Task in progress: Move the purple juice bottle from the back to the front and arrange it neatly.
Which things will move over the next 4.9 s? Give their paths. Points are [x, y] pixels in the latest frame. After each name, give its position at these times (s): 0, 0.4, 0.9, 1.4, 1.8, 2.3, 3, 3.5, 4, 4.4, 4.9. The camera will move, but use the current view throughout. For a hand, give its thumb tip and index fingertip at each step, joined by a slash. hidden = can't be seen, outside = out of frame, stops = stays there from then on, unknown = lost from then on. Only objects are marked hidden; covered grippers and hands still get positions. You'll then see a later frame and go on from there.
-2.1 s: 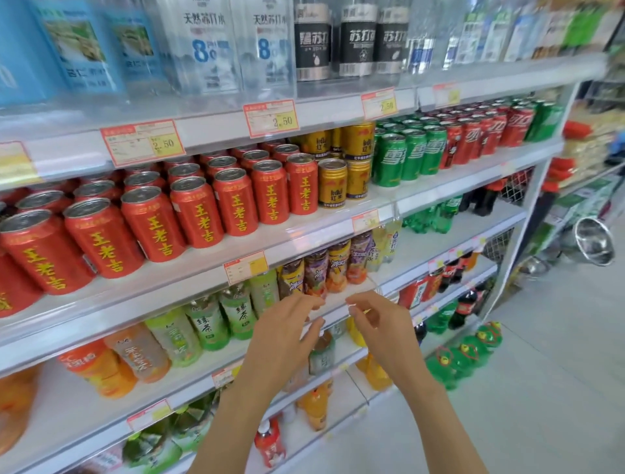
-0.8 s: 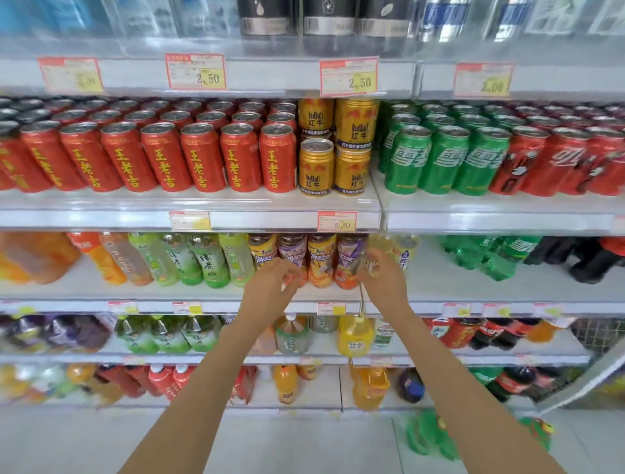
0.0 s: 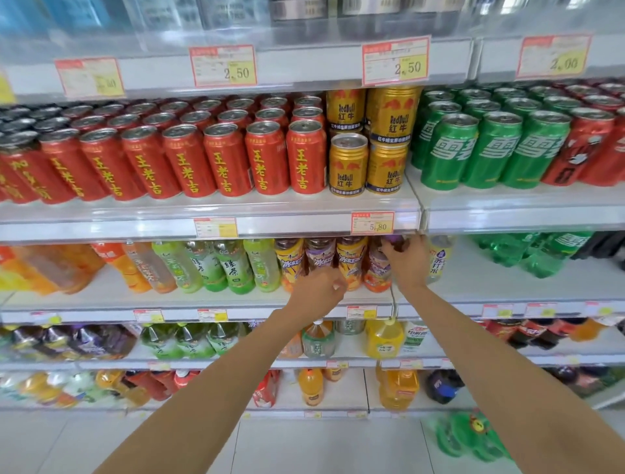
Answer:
purple-capped juice bottle: [380, 265] [402, 270] [358, 301] [280, 330] [268, 339] [273, 324] [316, 312] [317, 305] [320, 284] [330, 269] [330, 263]
purple-capped juice bottle: [320, 254] [320, 254] [320, 254] [320, 254] [316, 262] [323, 265] [387, 258] [382, 262] stops
left hand: [342, 284]/[345, 285] [387, 301]/[377, 268] [375, 325]/[347, 300] [302, 353]/[273, 328] [287, 362]/[259, 339] [289, 348]/[263, 323] [334, 339]/[307, 315] [337, 329]/[309, 307] [339, 304]/[309, 283] [346, 287]/[317, 262] [342, 278]/[316, 260]
right hand: [380, 242]/[399, 237] [410, 265]/[426, 255] [372, 275]/[374, 266] [311, 242]/[331, 239] [298, 252]/[330, 229] [306, 270]/[334, 246] [371, 261]/[400, 242] [369, 267]/[396, 249] [378, 277]/[392, 262] [341, 299]/[347, 271] [354, 306]/[360, 279]

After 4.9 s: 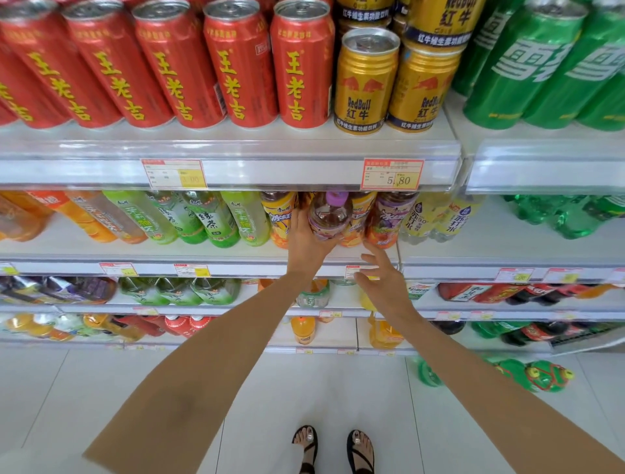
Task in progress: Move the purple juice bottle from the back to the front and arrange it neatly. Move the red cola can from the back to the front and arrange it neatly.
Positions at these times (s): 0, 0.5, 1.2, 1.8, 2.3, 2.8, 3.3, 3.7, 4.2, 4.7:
purple-capped juice bottle: [329, 218] [317, 217] [316, 213] [323, 216] stops
red cola can with black lettering: outside outside outside outside outside outside outside outside [624, 85] outside
left hand: [343, 237]/[312, 213] [332, 229]/[302, 233] [325, 228]/[308, 238] [380, 264]/[382, 248] [455, 227]/[462, 206] [562, 254]/[572, 240] outside outside outside outside
right hand: [355, 271]/[365, 240] [368, 295]/[370, 274] [393, 316]/[387, 301] [392, 272]/[388, 259] [470, 236]/[475, 225] [573, 250]/[588, 238] outside outside outside outside

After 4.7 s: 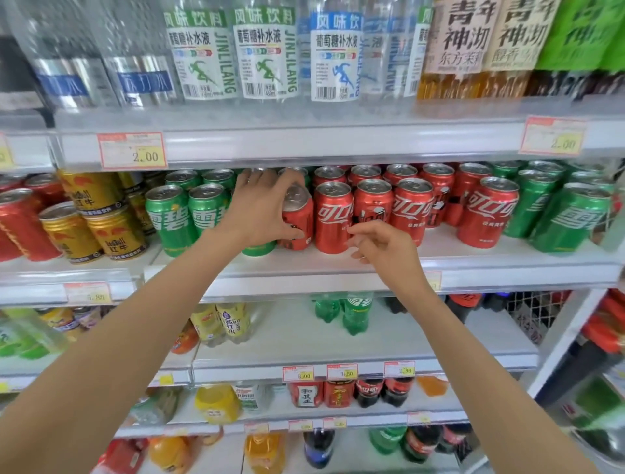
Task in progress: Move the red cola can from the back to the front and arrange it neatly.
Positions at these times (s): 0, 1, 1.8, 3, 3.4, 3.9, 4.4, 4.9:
red cola can with black lettering: [297, 217] [445, 252] [495, 240] [427, 214] [434, 214] [441, 216] [453, 222] [454, 219]
red cola can with white lettering: [411, 210] hidden [426, 215] [294, 218] [297, 220] [355, 219] [414, 217] [413, 219]
left hand: [300, 237]/[295, 181] [441, 254]/[433, 206] [440, 225]/[417, 177] [306, 223]/[281, 179] [309, 225]/[283, 180] [373, 220]/[342, 171] [434, 218]/[404, 173] [431, 222]/[403, 174]
right hand: [358, 241]/[348, 230] [427, 263]/[465, 225] [478, 245]/[516, 221] [411, 223]/[442, 194] [418, 223]/[449, 194] [423, 225]/[454, 196] [435, 228]/[466, 201] [445, 233]/[473, 218]

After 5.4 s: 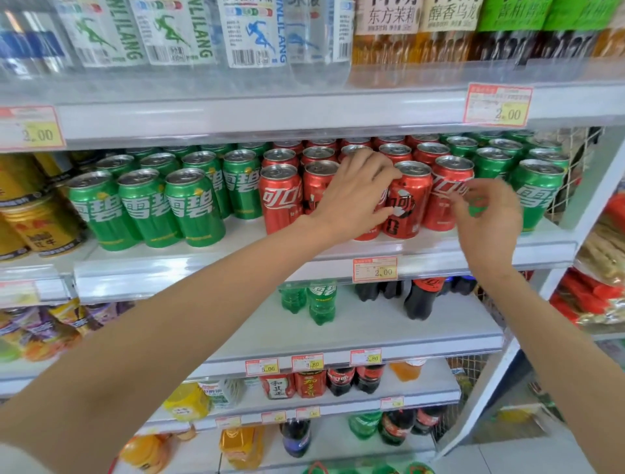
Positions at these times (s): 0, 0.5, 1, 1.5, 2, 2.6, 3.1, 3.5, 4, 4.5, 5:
red cola can with black lettering: [407, 200] [407, 200] [407, 200] [407, 200] [407, 200] [407, 200] [407, 200] [407, 200] [407, 200] [415, 200] [460, 194]
red cola can with white lettering: [447, 193] [447, 193] [447, 193] [447, 193] [447, 193] [447, 193] [447, 193] [447, 193] [464, 191] [554, 192] [558, 199]
green Sprite can: [533, 193] [530, 196] [539, 191] [474, 208] [300, 220] [240, 193] [242, 199] stops
left hand: [390, 212]/[390, 176] [428, 207]/[427, 183] [465, 228]/[460, 210] [469, 235]/[436, 187] [321, 234]/[261, 185] [257, 208]/[218, 154] [256, 216]/[219, 158] [250, 220]/[220, 163] [367, 205]/[361, 173] [419, 209]/[408, 153] [463, 199]/[438, 146]
right hand: [452, 193]/[466, 188] [512, 180]/[564, 167] [513, 192]/[559, 177] [457, 224]/[476, 186] [381, 216]/[380, 191] [424, 220]/[415, 209] [450, 212]/[440, 203] [465, 194]/[473, 170] [444, 194]/[479, 162] [533, 194]/[580, 161] [538, 204]/[582, 163]

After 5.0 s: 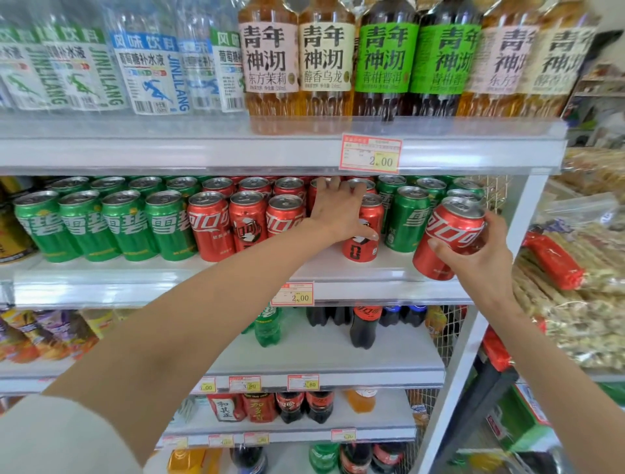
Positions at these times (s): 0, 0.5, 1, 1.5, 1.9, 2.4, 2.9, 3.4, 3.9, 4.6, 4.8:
red cola can with black lettering: [363, 229] [346, 229] stops
red cola can with black lettering: [248, 221] [248, 221] [248, 221] [248, 221] [248, 221] [244, 226] [241, 234] [319, 235] [323, 229] [315, 222] [315, 222]
red cola can with white lettering: [448, 238] [408, 253] [362, 301] [259, 314] [194, 321] [171, 316] [181, 303] [206, 297] [204, 293] [240, 253] [228, 236]
left hand: [377, 233]/[359, 183] [378, 302]/[363, 260] [382, 333]/[354, 293] [280, 339]/[250, 308] [221, 343]/[187, 315] [198, 337]/[167, 311] [208, 322]/[178, 299] [229, 318]/[199, 292] [228, 316]/[198, 288] [260, 278]/[236, 245] [250, 263]/[221, 229]
right hand: [433, 242]/[474, 207] [391, 259]/[424, 217] [353, 314]/[376, 267] [306, 266]/[309, 249] [239, 223]/[256, 189] [228, 223]/[249, 182] [229, 239]/[241, 186] [310, 239]/[322, 196] [310, 229]/[331, 193] [230, 254]/[230, 203] [216, 238]/[228, 194]

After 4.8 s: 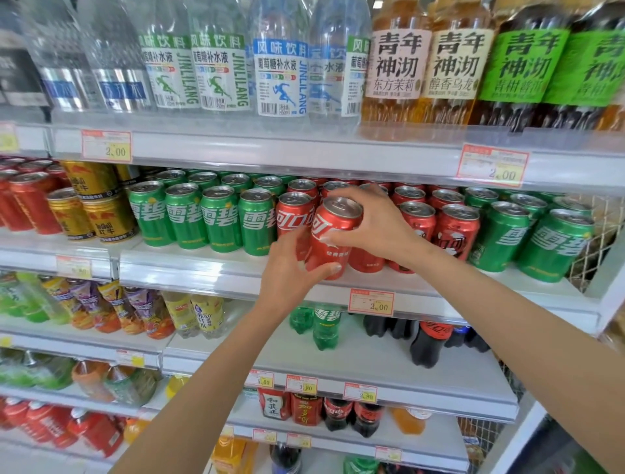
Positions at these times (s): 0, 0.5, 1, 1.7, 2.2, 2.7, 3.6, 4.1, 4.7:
red cola can with black lettering: [454, 234] [454, 234] [455, 240] [475, 241] [489, 242] [563, 210] stops
red cola can with white lettering: [367, 256] [367, 256] [374, 236] [378, 234] stops
red cola can with white lettering: [332, 237] [331, 231] [341, 231] [358, 230] stops
left hand: [341, 266]/[310, 230] [287, 263]/[285, 251] [377, 252]/[362, 202] [377, 240]/[372, 195] [415, 248]/[407, 201] [417, 243]/[408, 201] [474, 255]/[489, 226] [495, 241]/[500, 209] [486, 96]/[488, 85]
right hand: [317, 238]/[325, 196] [316, 229]/[327, 189] [434, 224]/[444, 198] [458, 241]/[464, 214] [460, 243]/[464, 212] [485, 230]/[491, 208] [538, 246]/[595, 224] [572, 253]/[606, 219] outside/[612, 43]

